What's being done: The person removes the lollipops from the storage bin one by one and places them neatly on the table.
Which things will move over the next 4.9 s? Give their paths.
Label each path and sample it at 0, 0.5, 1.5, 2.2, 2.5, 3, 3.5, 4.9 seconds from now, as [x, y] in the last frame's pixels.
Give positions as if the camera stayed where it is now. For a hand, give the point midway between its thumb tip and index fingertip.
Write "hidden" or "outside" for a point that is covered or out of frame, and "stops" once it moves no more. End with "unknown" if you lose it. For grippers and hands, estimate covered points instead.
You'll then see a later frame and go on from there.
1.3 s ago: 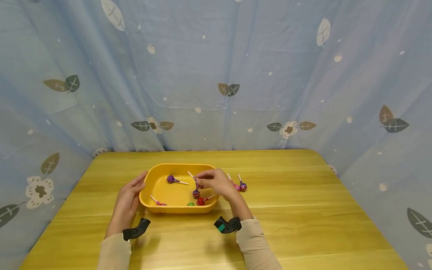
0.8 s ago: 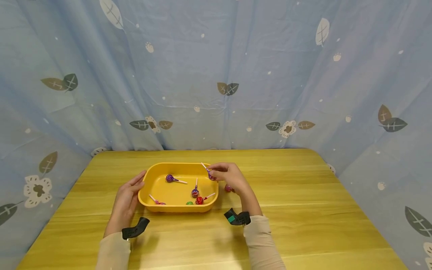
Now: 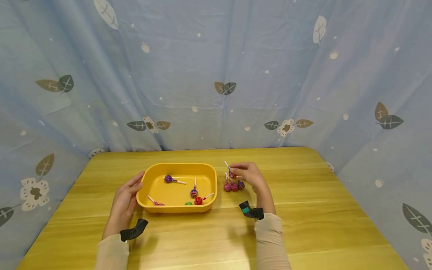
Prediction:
purple lollipop with patterned wrapper: [232, 173] [237, 174] [248, 184] stops
right hand: [229, 168] [235, 170] [244, 178] [244, 181] [245, 181] [245, 181] [248, 180] [200, 177]

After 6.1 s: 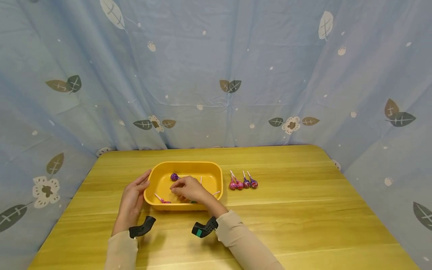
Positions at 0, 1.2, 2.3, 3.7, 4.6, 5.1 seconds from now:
pink lollipop: [163, 201] [161, 200] [169, 196] [205, 183] [228, 182] [243, 178]
right hand: [169, 191] [159, 201] [166, 197] [201, 181] [224, 179] [240, 175]

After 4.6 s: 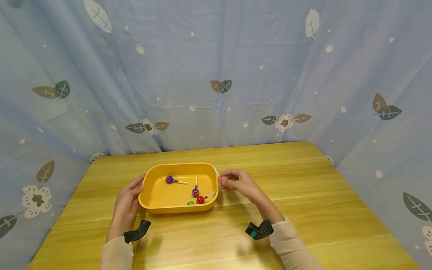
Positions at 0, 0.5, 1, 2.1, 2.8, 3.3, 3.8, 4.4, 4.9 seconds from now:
pink lollipop: [222, 181] [237, 177] [250, 178] [254, 181] stops
right hand: [219, 179] [235, 175] [247, 173] [252, 178] [254, 175] [252, 172] [234, 170] [203, 171] [190, 180]

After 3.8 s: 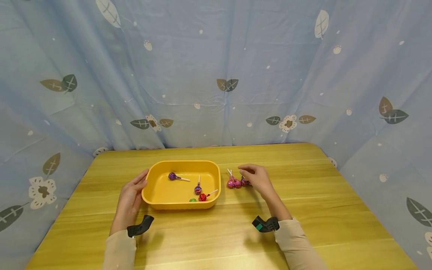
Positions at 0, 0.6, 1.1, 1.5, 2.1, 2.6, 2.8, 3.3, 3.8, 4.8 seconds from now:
purple lollipop with patterned wrapper: [198, 189] [198, 189] [198, 189] [198, 189] [197, 190] [194, 181] [193, 180] [203, 178] [217, 175] [248, 170]
right hand: [238, 169] [206, 169] [193, 178] [193, 182] [192, 186] [189, 183] [189, 180] [199, 175] [214, 172] [247, 165]

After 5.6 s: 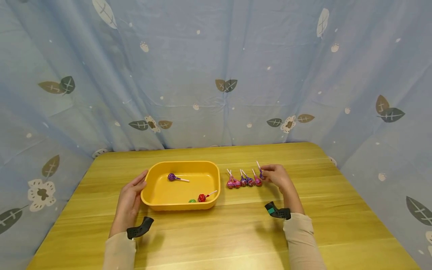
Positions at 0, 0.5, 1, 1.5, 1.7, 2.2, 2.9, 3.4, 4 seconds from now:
right hand: [260, 170] [263, 175] [262, 177] [261, 176] [261, 176] [262, 170] [232, 168] [200, 168] [173, 168]

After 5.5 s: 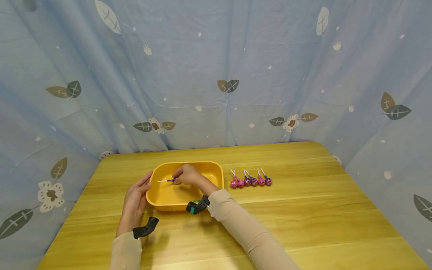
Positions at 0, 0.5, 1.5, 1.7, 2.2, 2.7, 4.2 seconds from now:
dark purple lollipop: [174, 181] [174, 185] [192, 185] [199, 184] [207, 181] [218, 176] [260, 173]
right hand: [171, 181] [173, 185] [189, 187] [196, 185] [204, 181] [216, 176] [260, 172]

